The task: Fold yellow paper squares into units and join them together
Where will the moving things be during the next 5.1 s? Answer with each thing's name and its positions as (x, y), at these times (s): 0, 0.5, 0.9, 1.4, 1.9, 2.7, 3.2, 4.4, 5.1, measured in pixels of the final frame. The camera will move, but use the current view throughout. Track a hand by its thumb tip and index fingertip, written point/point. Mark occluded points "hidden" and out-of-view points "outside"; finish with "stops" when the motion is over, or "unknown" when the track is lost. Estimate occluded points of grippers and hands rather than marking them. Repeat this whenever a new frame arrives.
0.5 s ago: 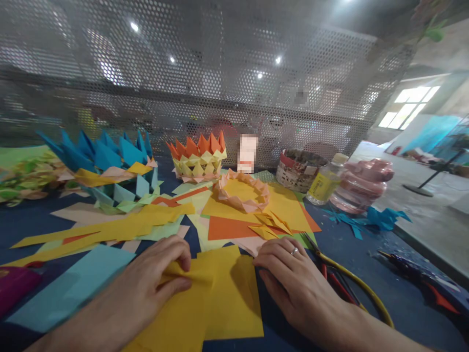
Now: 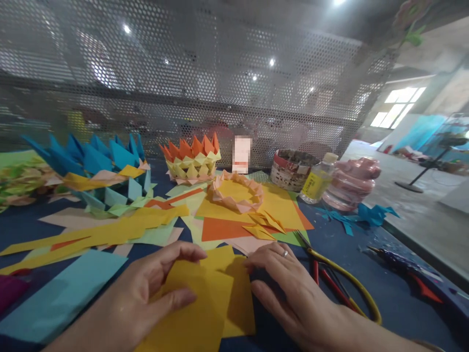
yellow paper square: (196, 306) (212, 325) (213, 327) (210, 314) (213, 308) (229, 278) (217, 282) (226, 290) (228, 300)
left hand: (193, 285)/(198, 256) (219, 315)/(225, 277) (214, 322)/(218, 284) (205, 287)/(206, 274) (202, 280)/(204, 254) (211, 309)/(214, 287) unknown
right hand: (254, 281)/(243, 274) (238, 322)/(231, 289) (226, 348)/(226, 292) (247, 292)/(237, 272) (234, 304)/(237, 291) (251, 270)/(253, 287) (244, 283)/(257, 300) (246, 307)/(238, 296) (246, 303)/(264, 307)

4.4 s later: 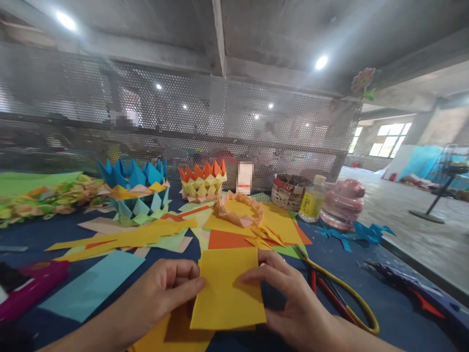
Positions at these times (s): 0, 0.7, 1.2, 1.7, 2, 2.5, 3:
yellow paper square: (229, 288) (230, 297) (226, 299) (226, 301) (226, 302) (220, 310) (219, 306)
left hand: (211, 277)/(195, 297) (226, 309)/(227, 289) (229, 306)/(213, 319) (229, 302)/(215, 317) (228, 305)/(213, 316) (227, 330)/(210, 345) (228, 327)/(206, 345)
right hand: (246, 299)/(239, 284) (245, 285)/(261, 296) (236, 288)/(245, 287) (238, 289)/(252, 298) (242, 286)/(252, 298) (244, 297)/(245, 313) (225, 329)/(233, 300)

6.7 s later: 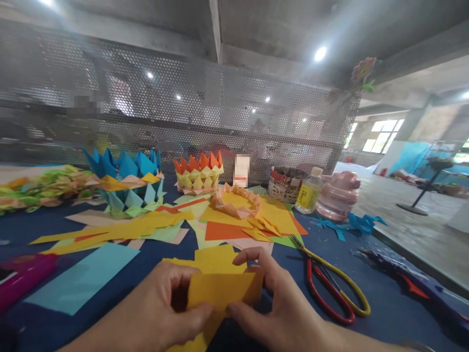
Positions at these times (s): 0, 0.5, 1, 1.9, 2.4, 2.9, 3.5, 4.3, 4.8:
yellow paper square: (224, 291) (225, 285) (227, 281) (224, 271) (224, 271) (226, 273) (216, 293) (217, 284) (215, 289)
left hand: (217, 318)/(206, 318) (220, 305)/(207, 310) (222, 305)/(212, 305) (211, 285)/(193, 298) (215, 288)/(203, 294) (206, 265)/(206, 264) (210, 290)/(214, 257) (196, 318)/(220, 329) (206, 314)/(217, 326)
right hand: (233, 306)/(234, 268) (233, 298)/(238, 264) (235, 295)/(240, 262) (236, 280)/(244, 254) (243, 282)/(244, 257) (246, 276)/(244, 254) (232, 306)/(214, 313) (252, 296)/(234, 311) (229, 303)/(242, 307)

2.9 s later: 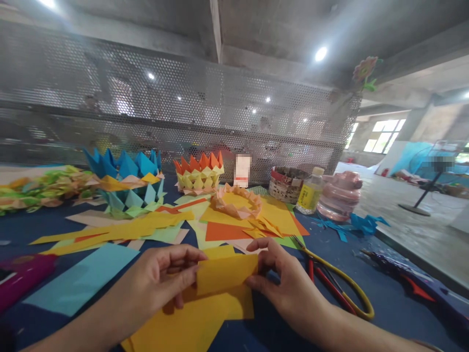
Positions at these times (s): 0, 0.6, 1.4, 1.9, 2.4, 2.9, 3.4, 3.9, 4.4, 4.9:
yellow paper square: (226, 274) (216, 294) (217, 285) (215, 291) (217, 288) (220, 289) (220, 290) (219, 291) (214, 300) (218, 299)
left hand: (206, 266)/(206, 265) (211, 292)/(214, 258) (196, 320)/(221, 331) (206, 316)/(218, 328) (202, 324)/(221, 318) (216, 338)/(218, 329) (217, 323)/(216, 323) (182, 294)/(217, 297) (203, 312)/(203, 333) (219, 300)/(212, 318)
right hand: (247, 278)/(245, 255) (233, 308)/(215, 315) (253, 297)/(234, 313) (230, 305)/(243, 309) (231, 305)/(244, 305) (233, 308)/(242, 302) (248, 301)/(242, 285) (255, 295)/(241, 291) (252, 323)/(219, 347) (254, 327)/(219, 350)

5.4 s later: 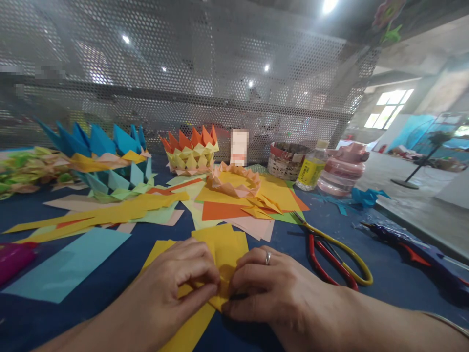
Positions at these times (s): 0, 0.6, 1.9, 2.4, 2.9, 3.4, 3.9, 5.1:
yellow paper square: (218, 277) (217, 277) (213, 274) (210, 273) (211, 273) (210, 274) (210, 270) (214, 261)
left hand: (219, 277)/(214, 292) (217, 279)/(210, 294) (195, 310)/(209, 311) unknown
right hand: (254, 303)/(221, 322) (251, 306)/(223, 324) (241, 311)/(211, 316) (236, 313)/(211, 314) (237, 313)/(208, 315) (237, 314)/(212, 312) (237, 315)/(211, 311) (244, 288)/(220, 283)

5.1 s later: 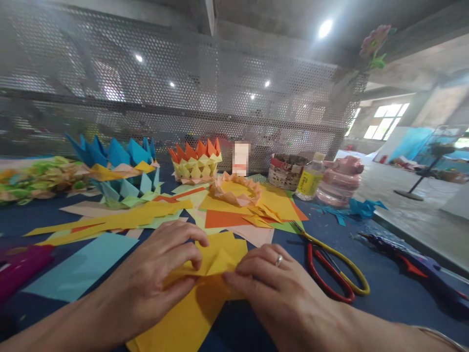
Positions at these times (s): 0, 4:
yellow paper square: (216, 266) (212, 296)
left hand: (191, 260)/(196, 270) (178, 281)/(199, 305)
right hand: (244, 292)/(222, 287) (258, 300)/(236, 294)

